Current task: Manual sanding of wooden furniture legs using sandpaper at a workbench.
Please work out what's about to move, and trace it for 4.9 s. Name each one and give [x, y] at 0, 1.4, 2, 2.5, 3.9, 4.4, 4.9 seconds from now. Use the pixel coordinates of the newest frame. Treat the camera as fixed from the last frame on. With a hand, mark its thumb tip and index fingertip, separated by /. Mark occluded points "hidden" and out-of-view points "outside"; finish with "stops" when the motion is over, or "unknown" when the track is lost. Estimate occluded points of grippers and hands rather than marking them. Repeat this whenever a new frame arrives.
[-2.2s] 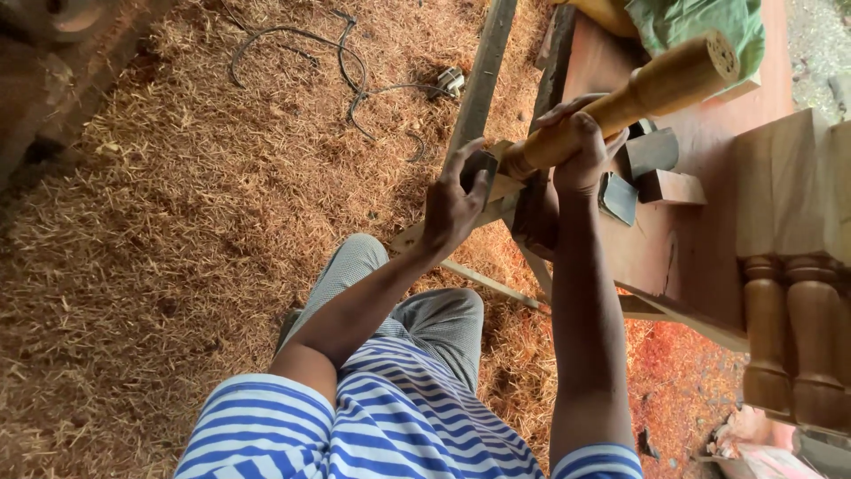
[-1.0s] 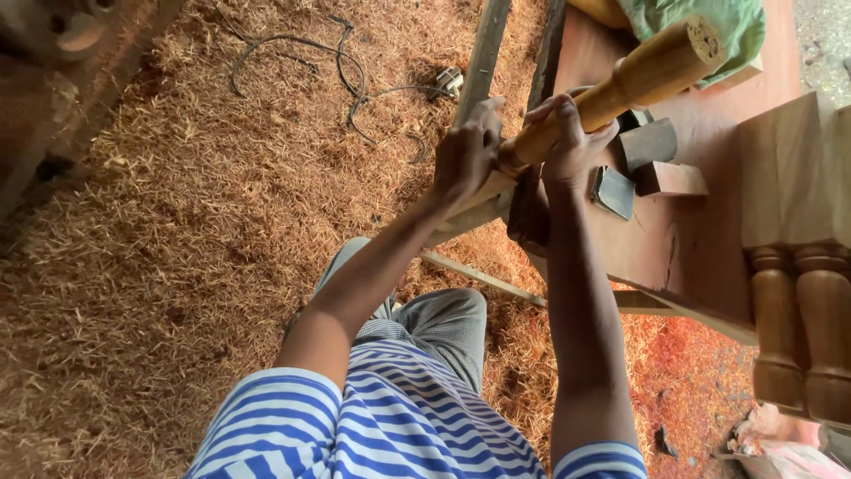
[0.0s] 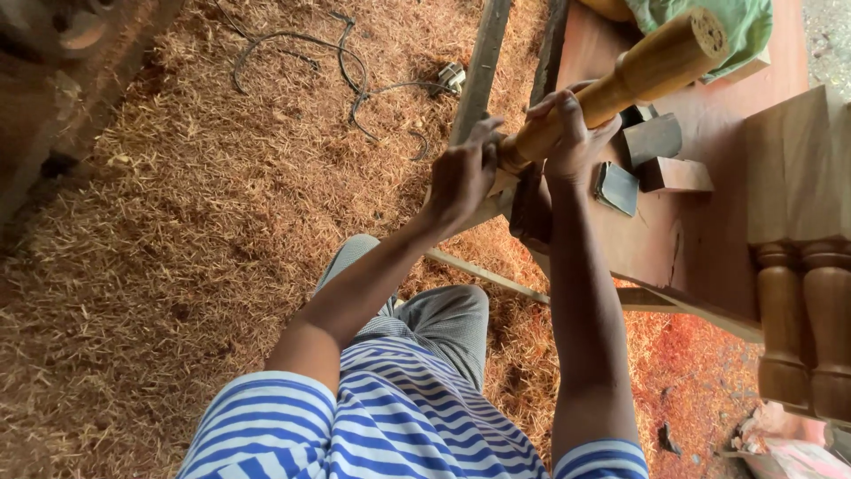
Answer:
dark folded sandpaper pad: [488, 150] [482, 159] [478, 149] [481, 146] [473, 166] [466, 182] [469, 170]
left hand: [493, 143]/[496, 119] [486, 159]/[488, 141] [485, 150]/[483, 135] [490, 144]/[485, 134] [472, 163]/[471, 147] [472, 177]/[471, 164] [473, 168]/[471, 150]

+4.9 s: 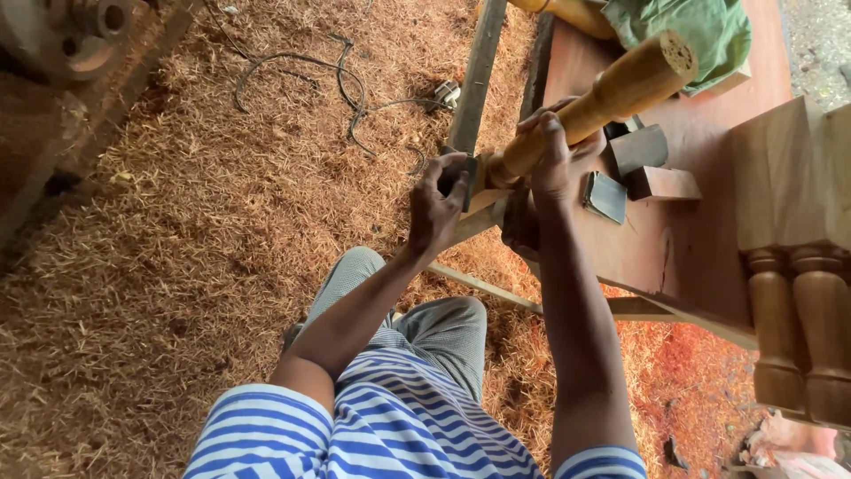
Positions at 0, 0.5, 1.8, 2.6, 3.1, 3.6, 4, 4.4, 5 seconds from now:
dark folded sandpaper pad: [461, 180] [467, 178] [471, 169] [481, 143] [482, 140] [479, 140] [470, 162] [468, 169] [468, 169]
left hand: [465, 177]/[463, 160] [472, 179]/[469, 162] [481, 169]/[480, 154] [482, 136]/[483, 124] [482, 137]/[484, 128] [478, 136]/[476, 121] [480, 161]/[478, 147] [476, 167]/[474, 163] [478, 168]/[474, 152]
right hand: [545, 116]/[551, 109] [534, 120]/[533, 116] [532, 103]/[541, 103] stops

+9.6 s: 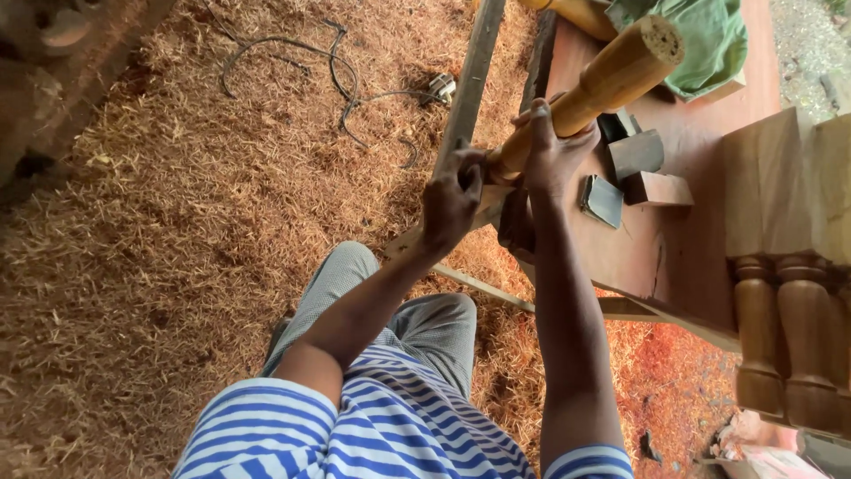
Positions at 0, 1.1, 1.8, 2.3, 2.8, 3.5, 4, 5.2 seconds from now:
dark folded sandpaper pad: [469, 166] [451, 153] [479, 146] [482, 145] [481, 147] [474, 152] [472, 160] [478, 144]
left hand: [478, 166]/[479, 159] [452, 155]/[452, 139] [486, 140]/[485, 130] [491, 143]/[487, 123] [489, 148]/[485, 128] [482, 148]/[480, 142] [480, 155]/[478, 146] [483, 137]/[484, 126]

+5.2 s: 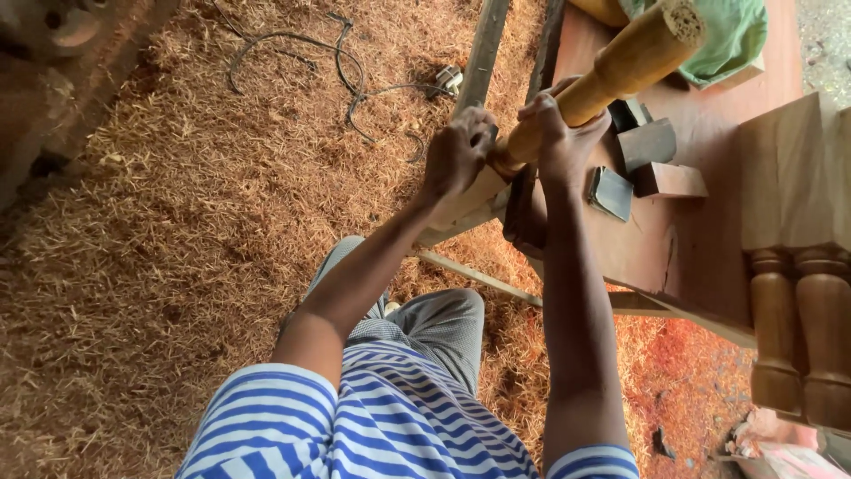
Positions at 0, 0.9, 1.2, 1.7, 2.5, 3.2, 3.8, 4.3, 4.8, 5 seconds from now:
dark folded sandpaper pad: [483, 138] [482, 136] [477, 145] [474, 147] [479, 146] [464, 170] [472, 154] [472, 162] [470, 166] [482, 148]
left hand: [487, 131]/[488, 120] [483, 133]/[485, 120] [484, 143]/[484, 136] [487, 146]/[484, 140] [483, 146]/[485, 133] [463, 167]/[465, 150] [476, 156]/[474, 143] [482, 158]/[479, 151] [477, 164]/[475, 152] [486, 142]/[485, 132]

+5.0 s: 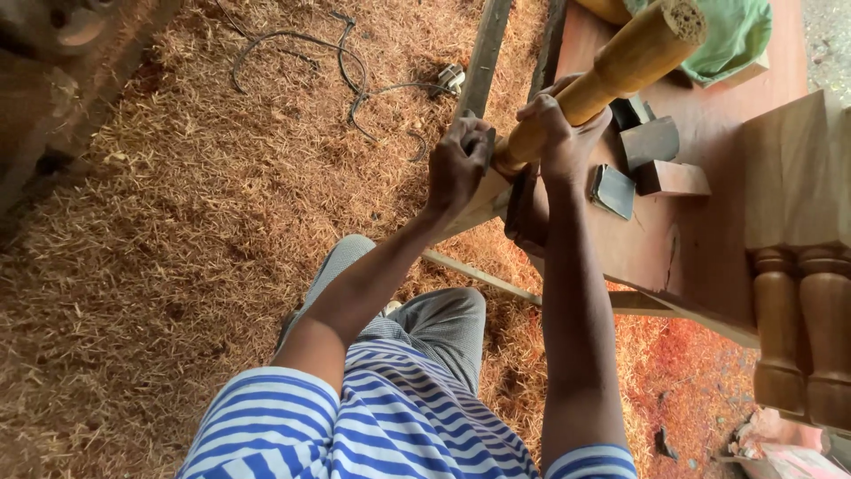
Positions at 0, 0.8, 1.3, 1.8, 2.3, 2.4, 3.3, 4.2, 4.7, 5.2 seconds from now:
dark folded sandpaper pad: [483, 145] [469, 166] [470, 167] [470, 168] [473, 165] [482, 142] [470, 166] stops
left hand: [486, 139]/[485, 130] [469, 164]/[471, 147] [471, 167]/[473, 150] [471, 169]/[471, 153] [473, 166]/[474, 150] [482, 138]/[485, 127] [470, 168]/[472, 152] [477, 168]/[476, 154] stops
right hand: [545, 98]/[550, 92] [547, 101]/[552, 94] [547, 101]/[549, 96] [547, 100]/[552, 94] [546, 101]/[552, 93] [546, 100]/[551, 92] [547, 102]/[553, 94] [544, 100]/[549, 93] [543, 82]/[557, 86] [548, 79]/[570, 82]

